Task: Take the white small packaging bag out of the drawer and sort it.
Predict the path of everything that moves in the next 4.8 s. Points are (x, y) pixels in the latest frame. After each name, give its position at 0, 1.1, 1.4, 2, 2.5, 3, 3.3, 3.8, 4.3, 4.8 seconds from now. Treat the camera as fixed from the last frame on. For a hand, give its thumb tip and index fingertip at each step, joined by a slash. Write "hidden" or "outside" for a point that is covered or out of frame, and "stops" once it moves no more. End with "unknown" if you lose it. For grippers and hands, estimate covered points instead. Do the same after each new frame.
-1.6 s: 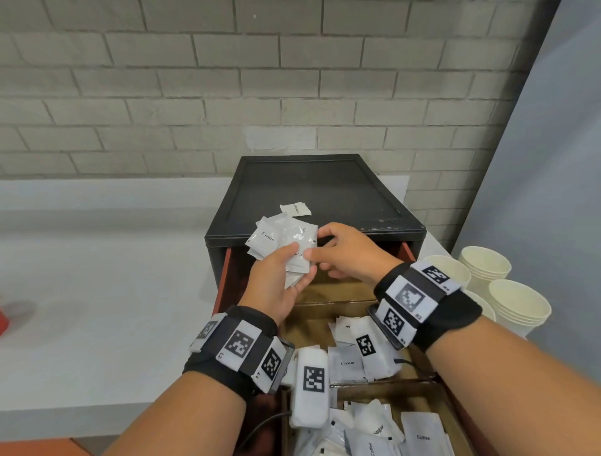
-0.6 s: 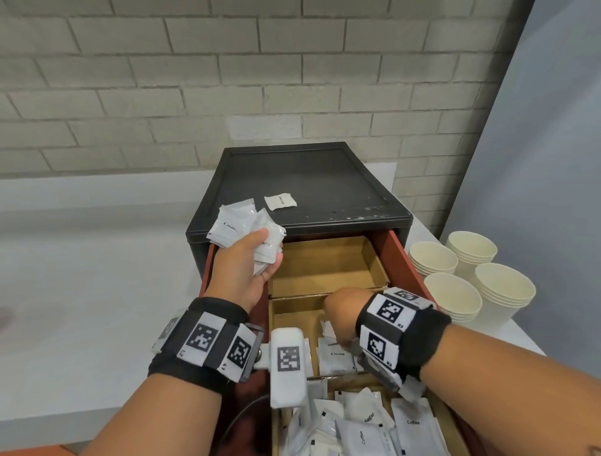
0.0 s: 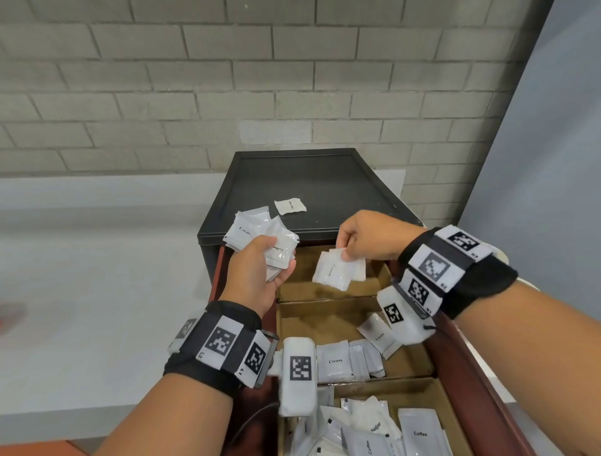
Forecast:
bunch of white packets: (262, 238) (255, 237) (263, 239) (278, 242) (273, 243) (272, 243) (272, 244) (296, 254) (301, 254) (301, 253)
white sugar packet: (338, 269) (299, 204) stops
small white packet: hidden (285, 242) (326, 261) (326, 278) stops
small white packet: hidden hidden hidden (306, 254) (324, 218) (328, 233) (349, 280) (314, 327) stops
small white packet: hidden hidden hidden hidden hidden hidden hidden hidden (322, 219) (342, 330)
left hand: (276, 238)/(262, 231) (271, 228)/(267, 223) (273, 230)/(267, 229) (295, 236)/(295, 236) (286, 237)/(282, 236) (285, 238)/(278, 236) (286, 240)/(278, 238) (312, 253)/(309, 247) (315, 249)/(314, 239) (317, 253)/(317, 241)
right hand: (340, 255)/(338, 255) (302, 237)/(295, 227) (349, 249)/(336, 248) (309, 247)/(308, 235) (344, 207)/(337, 203) (345, 214)/(335, 213) (337, 251)/(330, 260) (306, 235)/(305, 217) (320, 209)/(319, 212) (310, 232)/(313, 223)

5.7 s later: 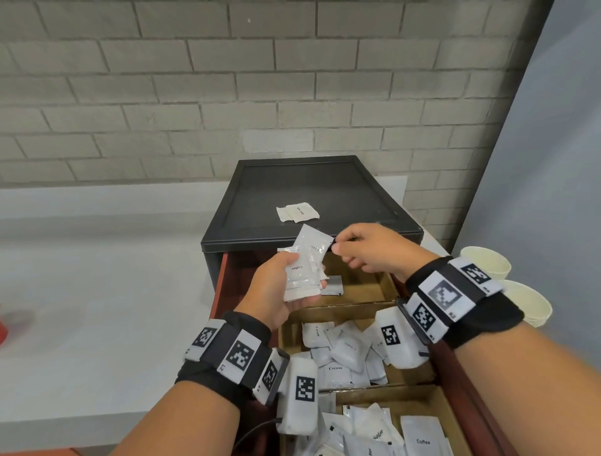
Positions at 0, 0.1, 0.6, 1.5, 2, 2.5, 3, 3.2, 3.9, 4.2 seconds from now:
bunch of white packets: (302, 273) (304, 273) (298, 269) (298, 270) (293, 258) (296, 250) (268, 240) (277, 236) hidden hidden
small white packet: (314, 243) (318, 244) (350, 321) hidden hidden hidden hidden hidden hidden hidden
white sugar packet: hidden hidden hidden (308, 276) (345, 249) (331, 267) (311, 220) (311, 221) (319, 221) (319, 221)
left hand: (299, 254)/(310, 253) (302, 256)/(313, 256) (294, 252)/(292, 252) (302, 265)/(297, 244) (291, 254)/(289, 237) (287, 242)/(292, 239) (258, 243)/(262, 243) (268, 246)/(274, 244) (317, 248)/(322, 247) (371, 383)/(376, 366)
right hand: (331, 245)/(331, 244) (324, 244)/(321, 233) (341, 257)/(335, 263) (318, 258)/(329, 252) (343, 250)/(343, 228) (314, 246)/(315, 249) (310, 205)/(318, 193) (304, 212)/(305, 207) (436, 236)/(384, 234) (439, 310)/(411, 294)

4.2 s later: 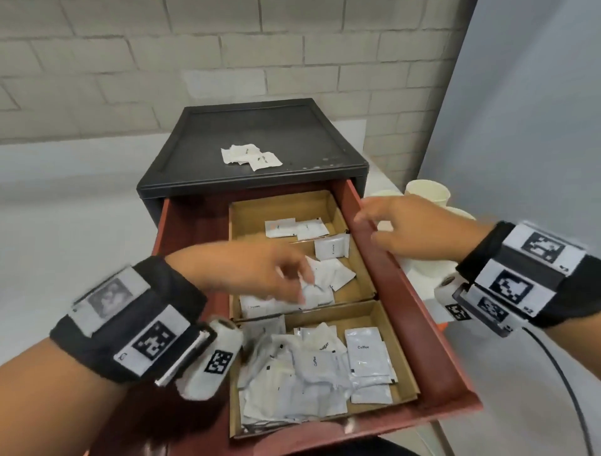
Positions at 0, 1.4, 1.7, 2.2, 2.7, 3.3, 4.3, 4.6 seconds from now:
large bunch of white packets: (286, 376) (285, 365) (299, 318) (281, 231) (290, 206) (275, 208) (201, 203) (215, 205)
few white sugar packets: hidden hidden hidden hidden hidden hidden (296, 224) (269, 256)
left hand: (307, 299)/(314, 286) (285, 373)/(311, 327) (300, 329)/(305, 313) (292, 243)/(295, 225) (296, 213)/(302, 202) (284, 212)/(289, 197) (203, 201)/(204, 187) (222, 204)/(223, 186)
right hand: (373, 231)/(351, 221) (357, 254)/(342, 241) (358, 257)/(342, 242) (355, 251)/(337, 235) (351, 258)/(338, 233) (308, 200)/(295, 172) (308, 232)/(299, 215) (281, 262)/(279, 259)

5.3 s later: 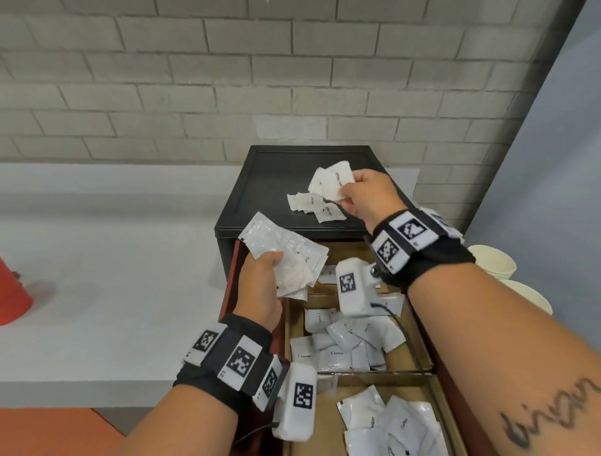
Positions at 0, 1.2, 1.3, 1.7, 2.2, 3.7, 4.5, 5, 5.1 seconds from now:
large bunch of white packets: (285, 254) (304, 255) (295, 251) (301, 261) (286, 258) (284, 257) (292, 248) stops
few white sugar packets: (332, 181) (325, 202) (325, 202) (325, 202) (325, 202) (325, 202) (325, 202) hidden hidden
stack of white sugar packets: hidden (333, 263) (341, 256) (348, 255) (318, 269) (353, 256) (363, 182) (323, 205) (323, 205)
left hand: (280, 255)/(280, 243) (293, 249)/(309, 239) (293, 248)/(305, 236) (300, 260)/(309, 242) (297, 261)/(301, 245) (293, 266)/(301, 243) (300, 253)/(303, 238) (299, 251)/(294, 234) (300, 251)/(294, 235)
right hand: (340, 191)/(336, 187) (335, 260)/(328, 257) (349, 254)/(339, 247) (362, 260)/(350, 253) (336, 270)/(325, 270) (366, 259)/(362, 251) (373, 181)/(369, 184) (360, 189)/(354, 178) (354, 185)/(344, 181)

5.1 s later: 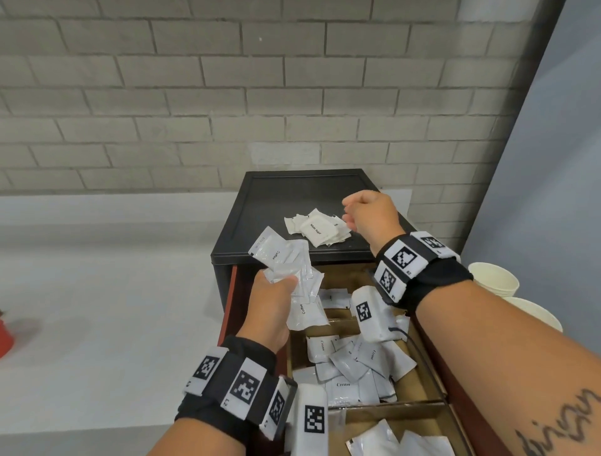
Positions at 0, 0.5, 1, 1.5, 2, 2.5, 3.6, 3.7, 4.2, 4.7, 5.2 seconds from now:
large bunch of white packets: (290, 275) (322, 297) (315, 294) (324, 316) (322, 315) (325, 311) (304, 283) (305, 283) (304, 281) (323, 299) (327, 297)
small white packet: hidden (314, 256) (366, 263) hidden hidden hidden hidden hidden hidden hidden hidden
white coffee packet: hidden hidden (312, 263) (332, 276) (361, 280) hidden (353, 294) (353, 294) hidden hidden hidden
small white packet: hidden hidden hidden hidden hidden hidden (328, 405) (327, 398) (348, 309) hidden hidden
left hand: (300, 276)/(293, 259) (328, 303)/(337, 283) (316, 290)/(316, 271) (330, 306)/(333, 288) (326, 310)/(328, 289) (318, 276)/(332, 289) (308, 283)/(295, 270) (309, 283)/(296, 270) (305, 285)/(296, 274) (331, 309)/(329, 286) (333, 304)/(330, 287)
right hand: (351, 206)/(341, 203) (323, 264)/(320, 268) (374, 268)/(366, 263) (338, 280)/(335, 281) (372, 282)/(376, 267) (329, 295)/(326, 282) (331, 423)/(313, 395) (328, 415)/(321, 399) (353, 307)/(347, 294) (324, 297)/(327, 282) (343, 282)/(345, 284)

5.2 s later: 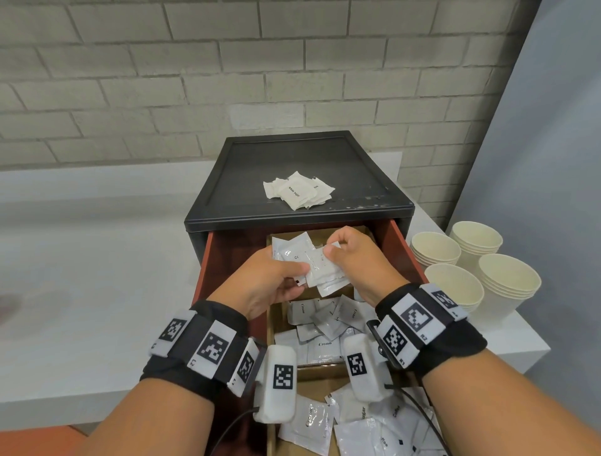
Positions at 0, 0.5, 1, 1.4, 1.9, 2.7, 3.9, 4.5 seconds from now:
large bunch of white packets: (305, 260) (294, 254) (285, 257) (285, 256) (301, 260) (299, 256) hidden hidden
white coffee packet: (326, 266) (320, 261) (338, 249) (344, 255) (334, 260) hidden hidden hidden
white coffee packet: hidden hidden hidden hidden hidden (337, 258) (346, 269) (346, 269)
left hand: (311, 267)/(309, 250) (301, 260)/(293, 241) (290, 264)/(278, 249) (286, 262)/(277, 254) (305, 271)/(301, 255) (287, 256)/(288, 248) (347, 323)/(344, 315) outside/(327, 405)
right hand: (322, 245)/(323, 246) (320, 269)/(311, 244) (350, 256)/(338, 220) (357, 243)/(342, 234) (332, 247)/(334, 233) (351, 248)/(335, 241) (379, 239)/(368, 235) (433, 326)/(422, 295)

